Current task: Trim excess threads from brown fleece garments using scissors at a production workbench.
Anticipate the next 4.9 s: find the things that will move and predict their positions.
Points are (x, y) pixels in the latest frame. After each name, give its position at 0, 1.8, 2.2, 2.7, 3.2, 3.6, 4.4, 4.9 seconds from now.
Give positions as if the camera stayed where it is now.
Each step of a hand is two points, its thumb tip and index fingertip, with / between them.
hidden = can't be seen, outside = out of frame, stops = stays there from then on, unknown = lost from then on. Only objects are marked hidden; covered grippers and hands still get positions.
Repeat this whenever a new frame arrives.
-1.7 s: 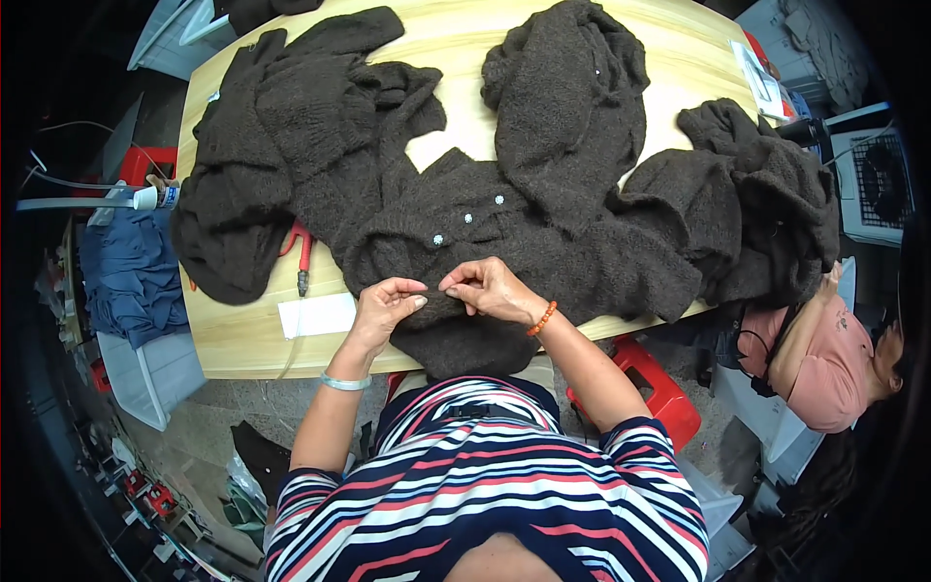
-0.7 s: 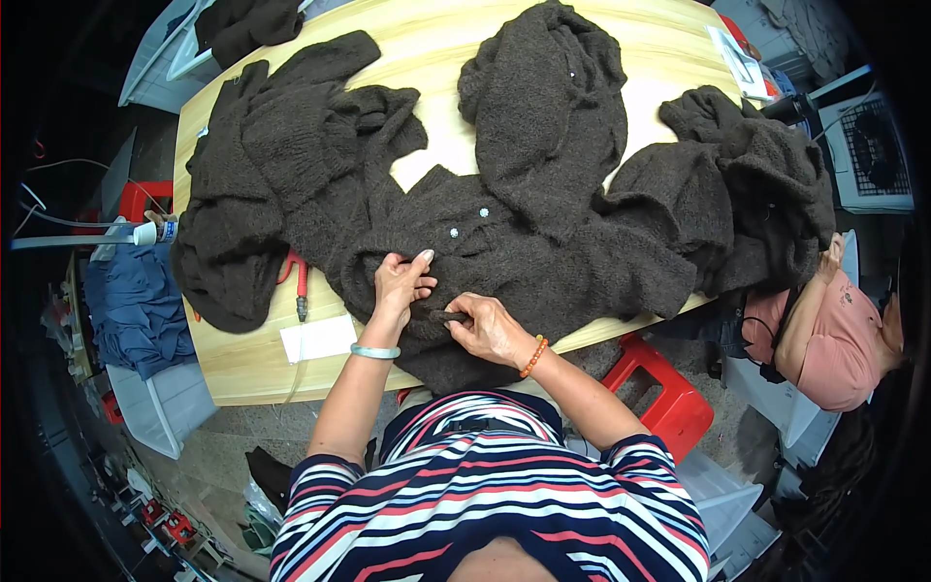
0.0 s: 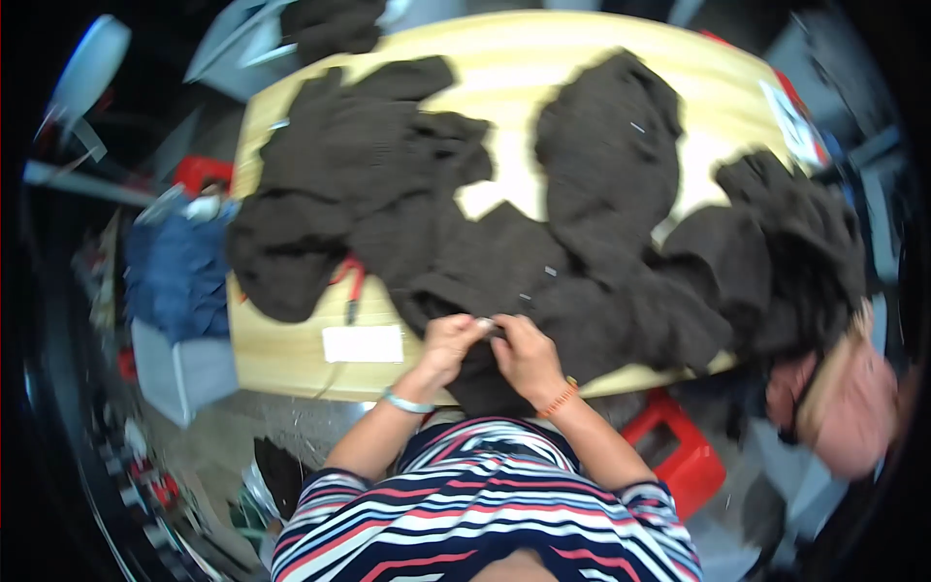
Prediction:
brown fleece cardigan with buttons: (527, 297) (550, 308) stops
left hand: (486, 321)/(479, 334) (479, 344)/(482, 339) (482, 342)/(486, 340) (480, 341)/(483, 337) (483, 357)/(485, 348) stops
right hand: (496, 341)/(496, 322) (499, 358)/(497, 343) (509, 355)/(502, 345) (499, 359)/(497, 343) (500, 364)/(498, 350) (503, 365)/(501, 356) (510, 360)/(500, 351) (503, 364)/(499, 355)

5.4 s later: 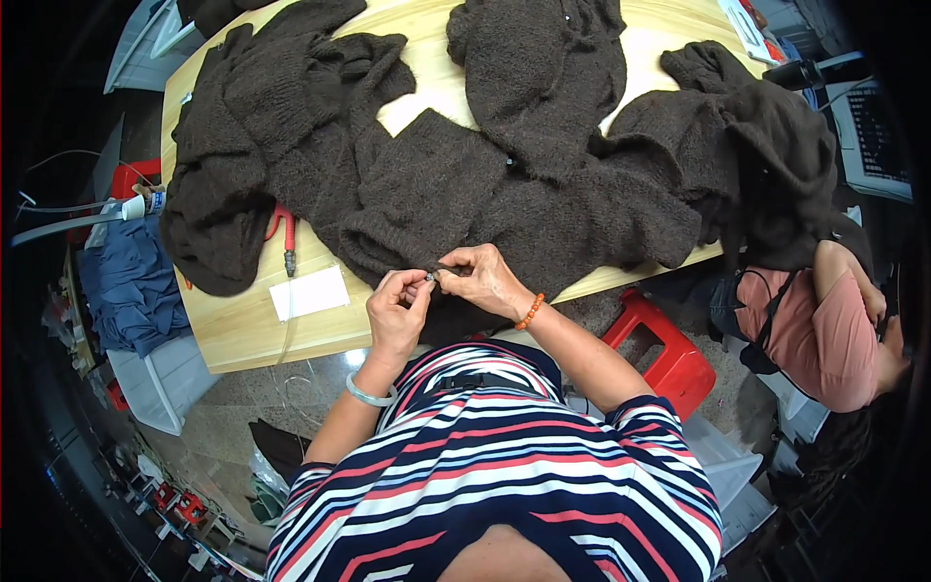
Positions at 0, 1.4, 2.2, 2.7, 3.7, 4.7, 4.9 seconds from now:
left hand: (430, 284)/(425, 277) (432, 281)/(427, 276) (432, 273)/(427, 267) (441, 276)/(436, 270) (446, 281)/(454, 252) (439, 219)/(435, 213) (442, 225)/(439, 223)
right hand: (441, 275)/(440, 270) (443, 286)/(441, 272) (444, 272)/(444, 262) (450, 264)/(451, 263) (453, 277)/(447, 265) (452, 262)/(450, 251) (452, 255)/(452, 244)

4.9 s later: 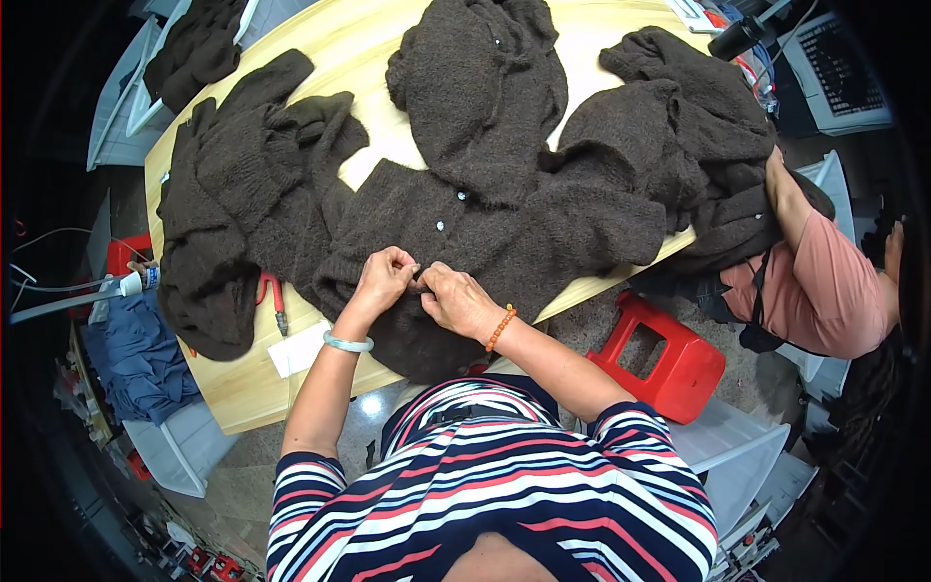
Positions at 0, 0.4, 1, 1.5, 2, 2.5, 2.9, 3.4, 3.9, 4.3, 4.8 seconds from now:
left hand: (416, 269)/(413, 266) (418, 274)/(418, 270) (427, 273)/(428, 272) (419, 274)/(423, 274) (423, 285)/(427, 274) (421, 291)/(424, 282) (421, 290)/(425, 285) (420, 292)/(425, 286) stops
right hand: (426, 296)/(425, 285) (431, 298)/(428, 287) (438, 298)/(439, 286) (436, 291)/(433, 273) (437, 287)/(435, 270) (436, 292)/(436, 281) (445, 294)/(441, 285) (449, 292)/(440, 287) (432, 298)/(438, 302) (430, 294)/(433, 298) (432, 287)/(436, 284)

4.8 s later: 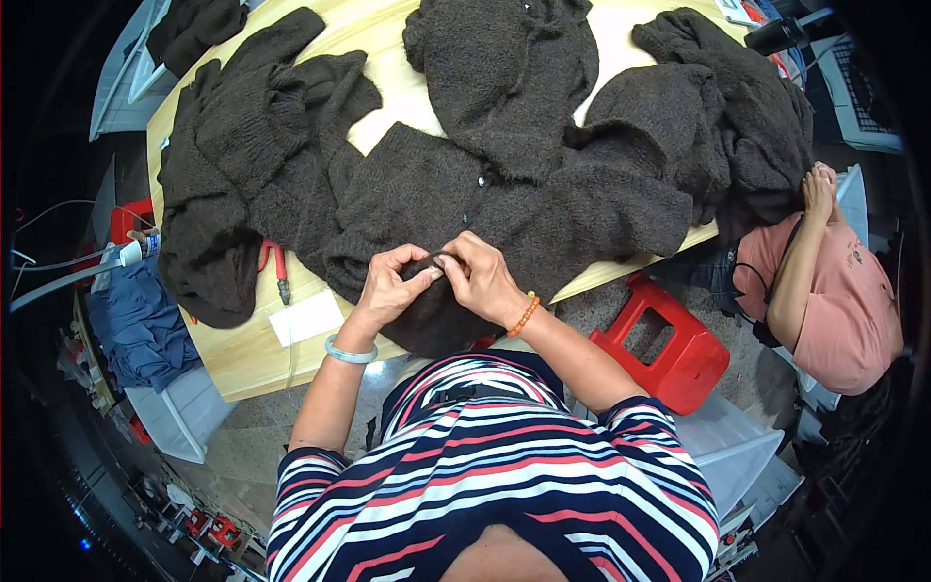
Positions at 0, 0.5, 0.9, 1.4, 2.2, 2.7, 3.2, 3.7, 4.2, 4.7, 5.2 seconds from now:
brown fleece cardigan with buttons: (477, 226) (475, 226) (474, 226) (474, 227) (474, 236) (468, 227) (457, 215) (460, 218) (469, 224) stops
left hand: (434, 271)/(430, 263) (423, 277)/(423, 260) (424, 279)/(423, 263) (417, 279)/(416, 261) (435, 282)/(433, 277) (443, 207)/(443, 206) (434, 220)/(430, 211) (434, 231)/(427, 226) (436, 238)/(435, 243) (441, 244)/(439, 251) (427, 251)/(430, 245)
right hand: (443, 261)/(448, 258) (431, 258)/(436, 259) (432, 267)/(436, 261) (431, 265)/(437, 266) (451, 278)/(450, 273) (449, 258)/(445, 248) (444, 250)/(446, 246) (442, 257)/(443, 251) stops

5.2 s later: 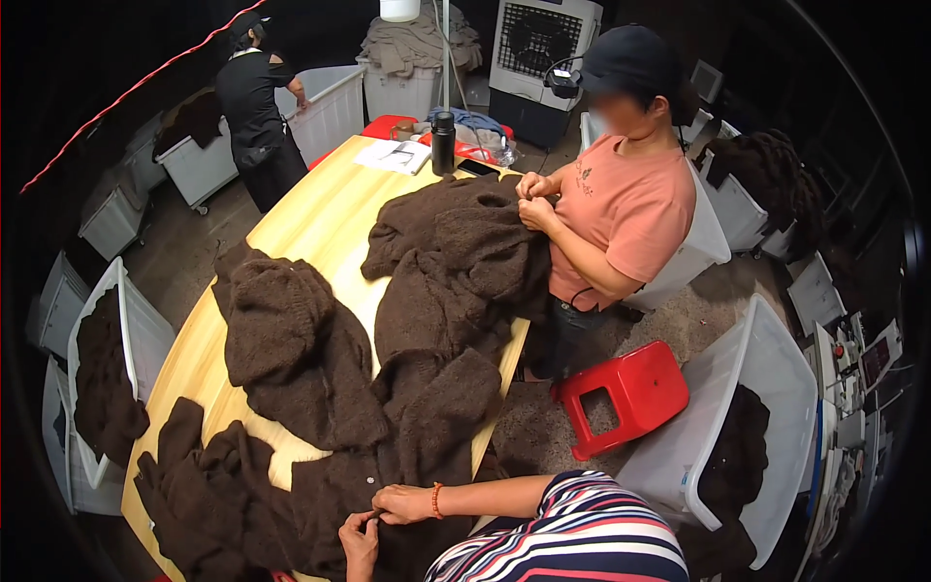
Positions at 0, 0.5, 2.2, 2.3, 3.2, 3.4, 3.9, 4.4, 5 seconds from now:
left hand: (373, 520)/(371, 515) (378, 520)/(378, 514) (364, 544)/(357, 543) (364, 546)/(357, 542) (370, 507)/(362, 494) (375, 491)/(373, 487) (399, 499)/(389, 495) (378, 500)/(382, 499) (378, 499)/(382, 500)
right hand: (385, 515)/(387, 510) (392, 516)/(387, 510) (403, 519)/(402, 512) (403, 518)/(401, 513) (403, 520)/(397, 515) (399, 513)/(393, 507) (405, 504)/(400, 499) (386, 501)/(379, 493) (389, 502)/(383, 493)

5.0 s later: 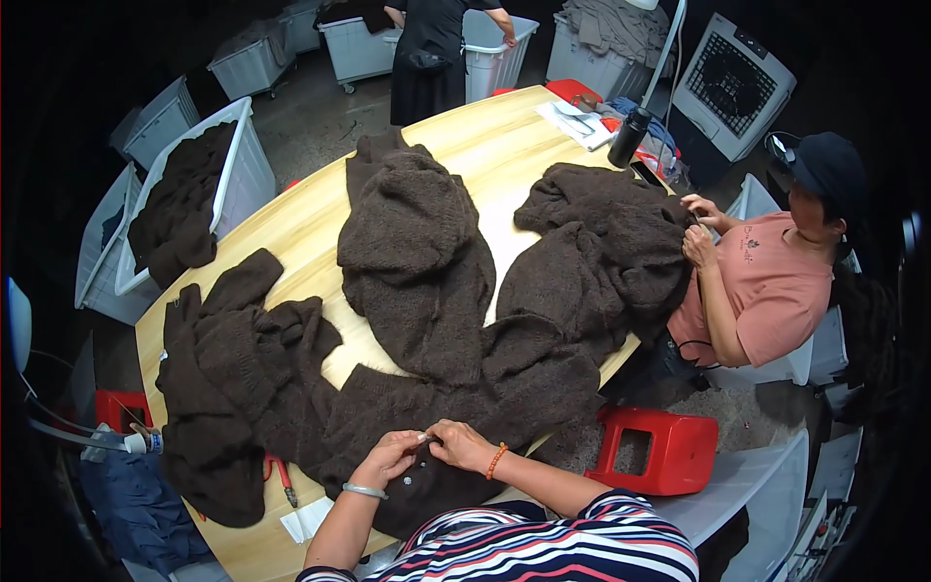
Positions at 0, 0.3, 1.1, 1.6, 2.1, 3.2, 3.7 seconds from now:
brown fleece cardigan with buttons: (436, 419) (433, 417) (436, 421) (434, 421) (432, 423) (423, 432) (421, 435)
left hand: (422, 436)/(425, 439) (423, 447)/(422, 438) (424, 444)/(424, 442) (427, 447)/(427, 442) (428, 450)/(428, 445) (403, 461)/(402, 450) (399, 460)/(400, 446)
right hand: (433, 444)/(431, 432) (433, 444)/(433, 433) (443, 448)/(436, 441) (446, 446)/(439, 441) (432, 449)/(436, 449) (428, 468)/(433, 456) (426, 479)/(431, 472)

